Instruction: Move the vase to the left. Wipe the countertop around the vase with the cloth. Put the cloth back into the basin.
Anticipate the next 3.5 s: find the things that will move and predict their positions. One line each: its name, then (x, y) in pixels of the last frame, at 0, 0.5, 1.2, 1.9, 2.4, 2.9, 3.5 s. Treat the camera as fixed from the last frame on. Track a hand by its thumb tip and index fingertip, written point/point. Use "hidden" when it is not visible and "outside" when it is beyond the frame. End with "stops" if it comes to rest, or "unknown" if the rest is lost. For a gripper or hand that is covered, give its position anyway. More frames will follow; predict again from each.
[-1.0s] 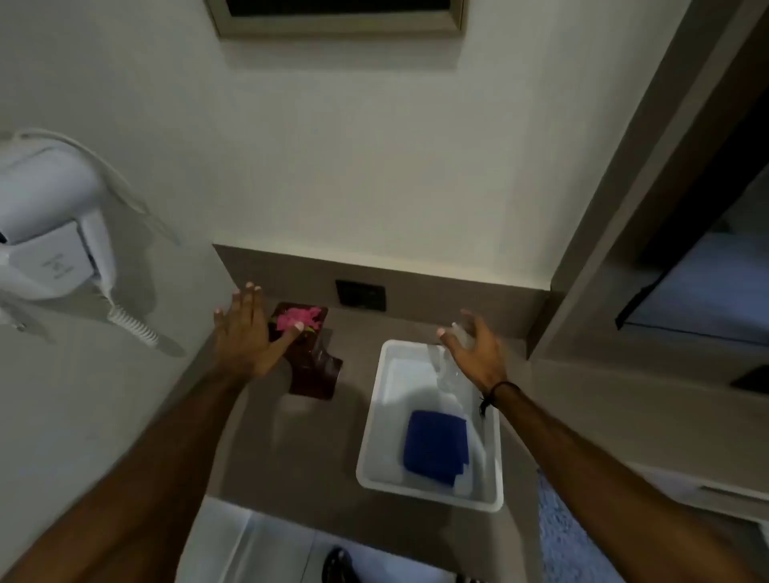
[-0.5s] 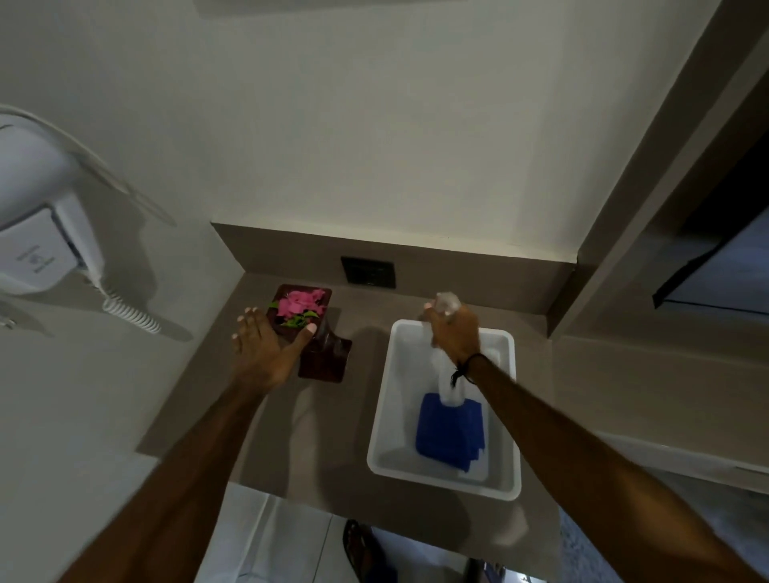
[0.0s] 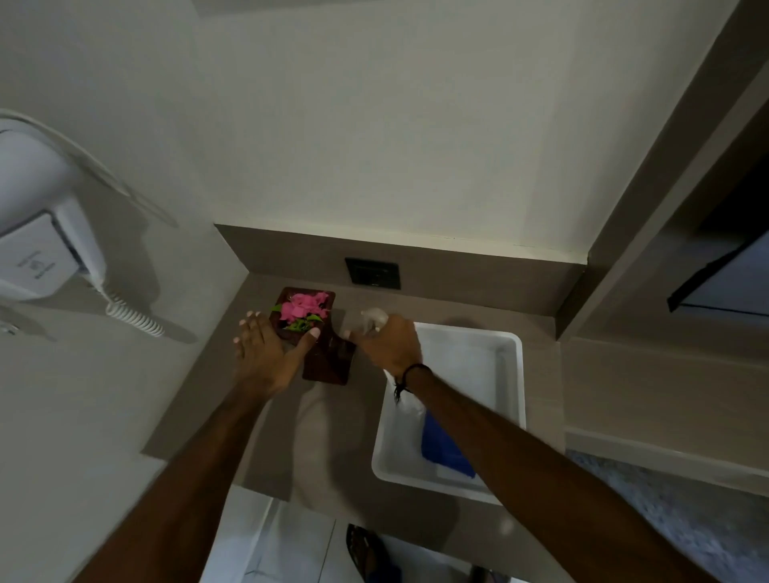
clear spray bottle: (383, 349) (470, 350) stops
blue cloth: (442, 446) (442, 446) (449, 441) (339, 349) (331, 345) (343, 349) (378, 363)
left hand: (315, 331)/(257, 313) (315, 332)/(259, 314) (319, 333)/(259, 311) (315, 332)/(262, 311) (314, 334)/(261, 311) (315, 334)/(260, 313) (335, 328)/(312, 304)
right hand: (348, 330)/(364, 336) (458, 316)/(458, 329) (449, 427)/(461, 418) (345, 357)/(342, 350) (345, 351)/(344, 347) (351, 357)/(352, 348) (382, 350)/(376, 339)

